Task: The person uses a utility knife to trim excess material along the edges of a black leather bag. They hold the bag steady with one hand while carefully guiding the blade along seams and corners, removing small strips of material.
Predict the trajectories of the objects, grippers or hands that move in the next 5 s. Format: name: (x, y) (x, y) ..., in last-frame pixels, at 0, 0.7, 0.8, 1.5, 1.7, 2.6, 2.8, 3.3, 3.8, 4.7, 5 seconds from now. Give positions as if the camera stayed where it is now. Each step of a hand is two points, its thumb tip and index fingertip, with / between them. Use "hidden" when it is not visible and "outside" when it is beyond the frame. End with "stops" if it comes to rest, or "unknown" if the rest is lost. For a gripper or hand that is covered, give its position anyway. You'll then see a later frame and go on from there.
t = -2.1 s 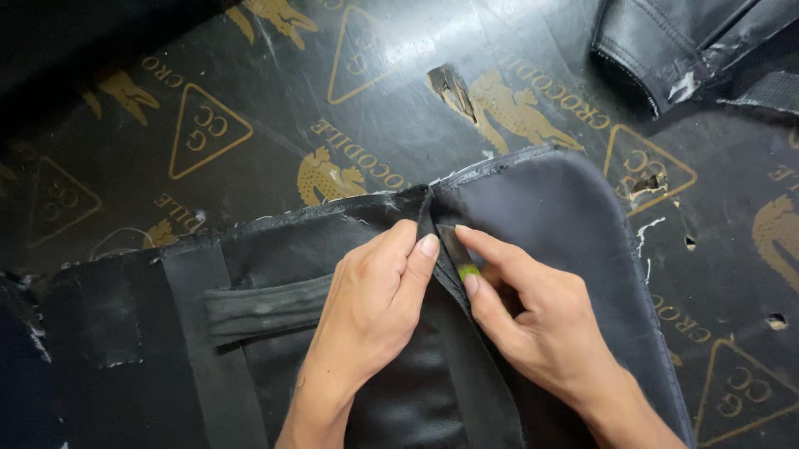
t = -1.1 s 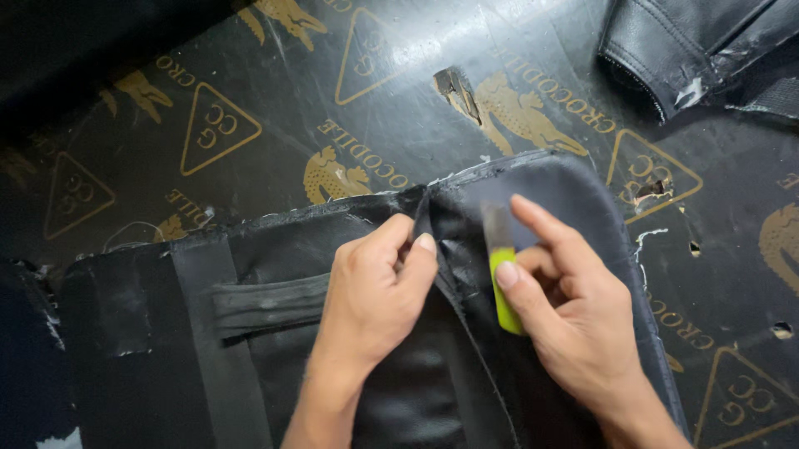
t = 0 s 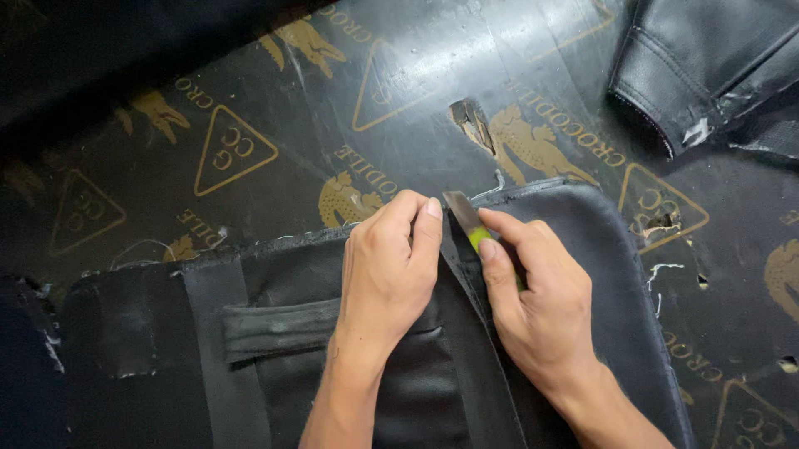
utility knife blade with lime-green handle: (474, 231) (481, 284) (479, 288) (419, 235) (466, 189) (572, 101) (552, 115) (521, 178) (499, 237) (544, 134) (540, 190)
black leather bag panel with straps: (402, 380) (419, 437) (412, 429) (348, 368) (390, 322) (514, 233) (504, 244) (461, 315) (439, 380) (425, 341) (411, 326)
left hand: (430, 197)/(427, 213) (453, 262)/(450, 270) (445, 251)/(441, 262) (373, 200)/(376, 215) (409, 150)/(411, 166) (511, 57)/(504, 85) (500, 70)/(493, 100) (459, 143)/(456, 170) (438, 203)/(432, 225) (467, 219)/(429, 255) (457, 202)/(423, 236)
right hand: (488, 241)/(489, 211) (490, 307)/(489, 273) (488, 306)/(485, 274) (429, 250)/(424, 218) (473, 202)/(471, 164) (584, 115)/(583, 77) (574, 134)/(570, 98) (539, 196)/(532, 164) (511, 254)/(505, 220) (574, 136)/(584, 100) (583, 193)/(549, 161)

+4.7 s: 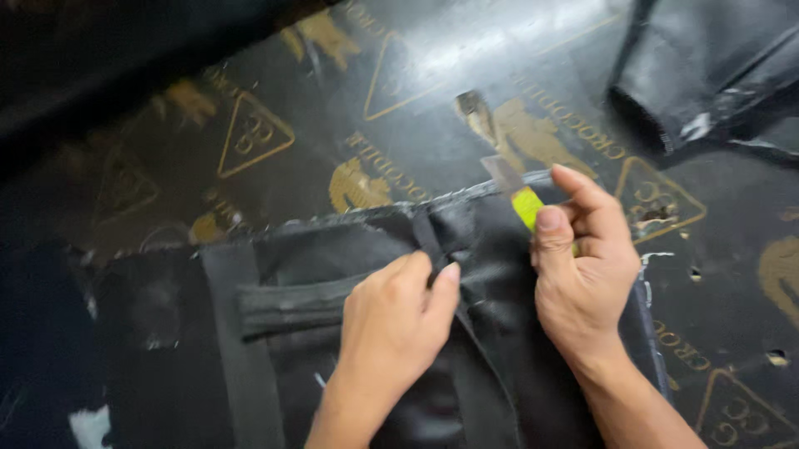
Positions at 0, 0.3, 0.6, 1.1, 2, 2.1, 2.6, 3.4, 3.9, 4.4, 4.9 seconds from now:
utility knife blade with lime-green handle: (522, 200) (515, 249) (482, 265) (436, 263) (372, 248) (368, 249) (353, 223) (356, 219) (389, 216) (414, 209) (349, 238)
black leather bag panel with straps: (412, 372) (399, 360) (390, 343) (359, 320) (299, 297) (293, 294) (280, 275) (275, 255) (282, 263) (279, 280) (274, 269)
left hand: (452, 270)/(420, 296) (443, 257)/(415, 282) (451, 262)/(427, 270) (404, 243)/(382, 259) (341, 225)/(322, 241) (335, 221)/(317, 236) (324, 202)/(306, 218) (312, 185)/(295, 202) (308, 196)/(289, 212) (358, 223)/(334, 225) (310, 214)/(280, 229)
right hand: (544, 206)/(558, 171) (547, 258)/(526, 222) (500, 275)/(512, 236) (438, 282)/(450, 241) (378, 268)/(380, 223) (373, 266)/(375, 222) (356, 240)/(357, 197) (360, 237)/(361, 190) (387, 233)/(411, 188) (408, 226)/(432, 208) (353, 247)/(364, 209)

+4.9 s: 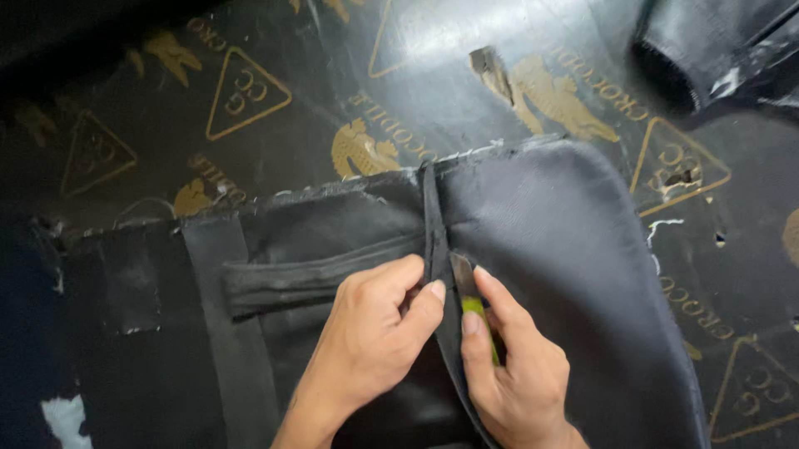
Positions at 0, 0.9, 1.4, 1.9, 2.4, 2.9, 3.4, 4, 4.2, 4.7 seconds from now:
utility knife blade with lime-green handle: (472, 306) (480, 319) (455, 285) (450, 262) (471, 254) (479, 274) (460, 250) (508, 195) (483, 217) (464, 226)
black leather bag panel with straps: (402, 349) (391, 331) (380, 327) (377, 323) (384, 316) (390, 309) (391, 311) (411, 310) (408, 309) (398, 312)
left hand: (438, 284)/(401, 300) (428, 267)/(395, 287) (421, 261)/(390, 283) (421, 257)/(385, 277) (429, 249)/(389, 266) (436, 242)/(397, 261) (436, 245)/(400, 263) (476, 175)/(444, 191) (442, 189)/(412, 211) (434, 200)/(412, 222)
right hand: (475, 314)/(490, 274) (479, 330)/(488, 285) (458, 306)/(463, 252) (455, 283)/(458, 228) (472, 278)/(473, 219) (485, 291)/(479, 232) (474, 291)/(470, 228) (505, 209)/(524, 156) (488, 233)/(495, 185) (470, 243)/(469, 199)

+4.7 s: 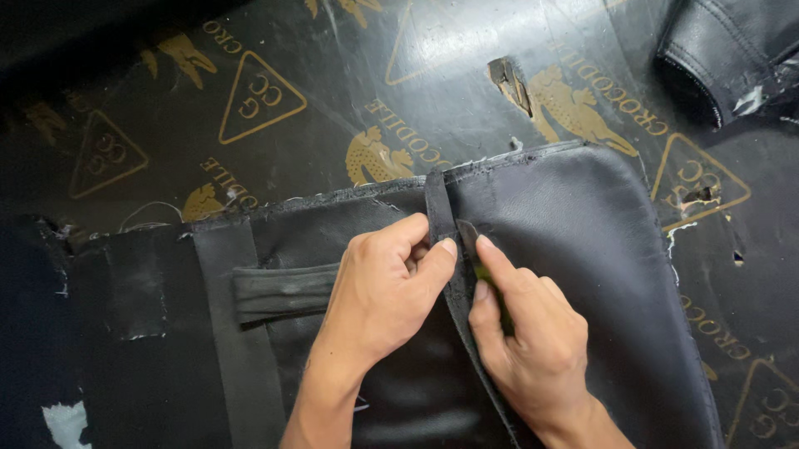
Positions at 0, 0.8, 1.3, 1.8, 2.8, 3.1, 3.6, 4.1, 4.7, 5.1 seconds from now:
utility knife blade with lime-green handle: (478, 267) (466, 284) (465, 302) (463, 301) (448, 289) (465, 298) (500, 343) (490, 274) (459, 323) (489, 334)
black leather bag panel with straps: (409, 354) (398, 366) (394, 373) (390, 374) (387, 368) (388, 368) (388, 369) (401, 362) (391, 365) (384, 367)
left hand: (448, 241)/(425, 261) (433, 257)/(419, 266) (427, 259)/(412, 271) (421, 261)/(402, 275) (419, 257)/(405, 266) (415, 257)/(403, 267) (420, 257)/(399, 270) (414, 285)/(389, 305) (415, 290)/(395, 304) (415, 287)/(390, 301)
right hand: (483, 283)/(484, 241) (469, 306)/(471, 256) (473, 335)/(472, 280) (466, 326)/(466, 271) (454, 316)/(450, 262) (468, 323)/(467, 271) (509, 365)/(517, 311) (491, 294)/(509, 250) (468, 354)/(465, 300) (501, 364)/(506, 308)

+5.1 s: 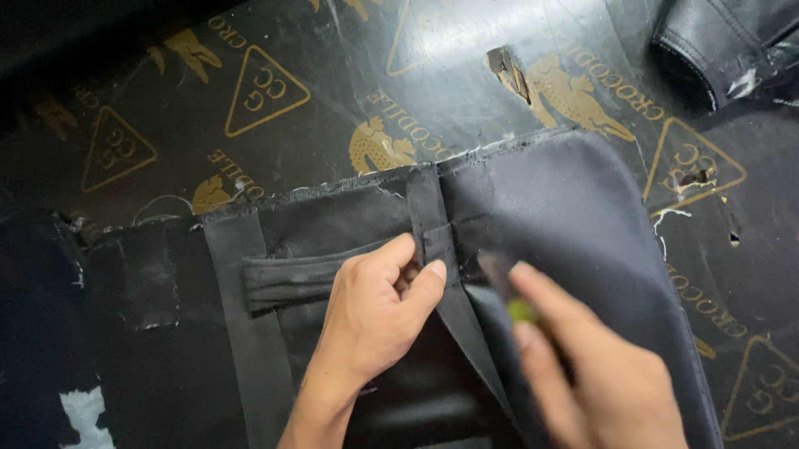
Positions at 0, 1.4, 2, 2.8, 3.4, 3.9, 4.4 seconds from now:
utility knife blade with lime-green handle: (516, 307) outside outside outside outside outside outside
black leather bag panel with straps: (412, 342) (415, 411) (404, 448) (376, 393) (377, 416) (370, 384) (356, 383)
left hand: (441, 262)/(415, 278) outside outside outside outside outside/(479, 442) (493, 444)/(462, 426)
right hand: (529, 336)/(533, 281) outside/(607, 446) outside outside outside outside outside

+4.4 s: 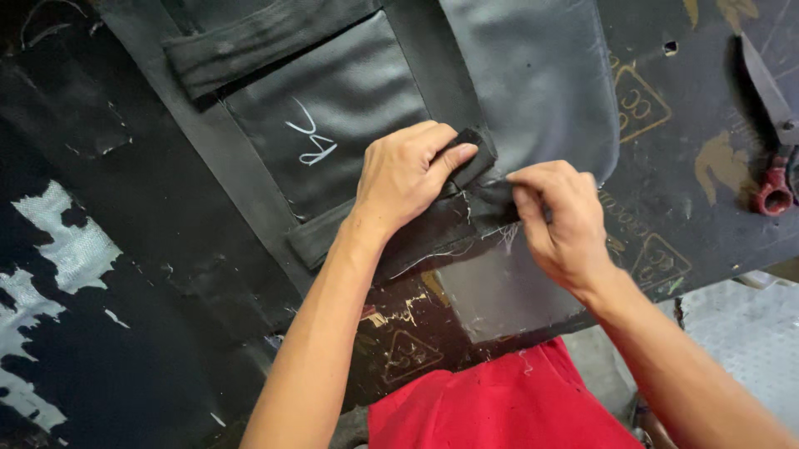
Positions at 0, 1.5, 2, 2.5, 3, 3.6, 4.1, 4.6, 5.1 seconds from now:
utility knife blade with lime-green handle: (509, 185) (507, 161) (496, 195) (486, 227) (461, 239) (461, 205) (453, 229) (449, 229) (445, 227)
left hand: (473, 148)/(445, 151) (458, 143)/(435, 150) (458, 141)/(432, 149) (477, 192)/(467, 177) (471, 170)/(456, 174) (467, 173)/(459, 169) (460, 166)/(451, 160) (454, 159)/(446, 155) (446, 146)/(437, 151)
right hand: (518, 190)/(516, 178) (503, 177)/(485, 167) (530, 168)/(524, 160) (500, 194)/(494, 210) (467, 210)/(475, 235) (480, 191)/(476, 211) (458, 201)/(470, 228) (454, 200)/(470, 226) (448, 204)/(463, 227)

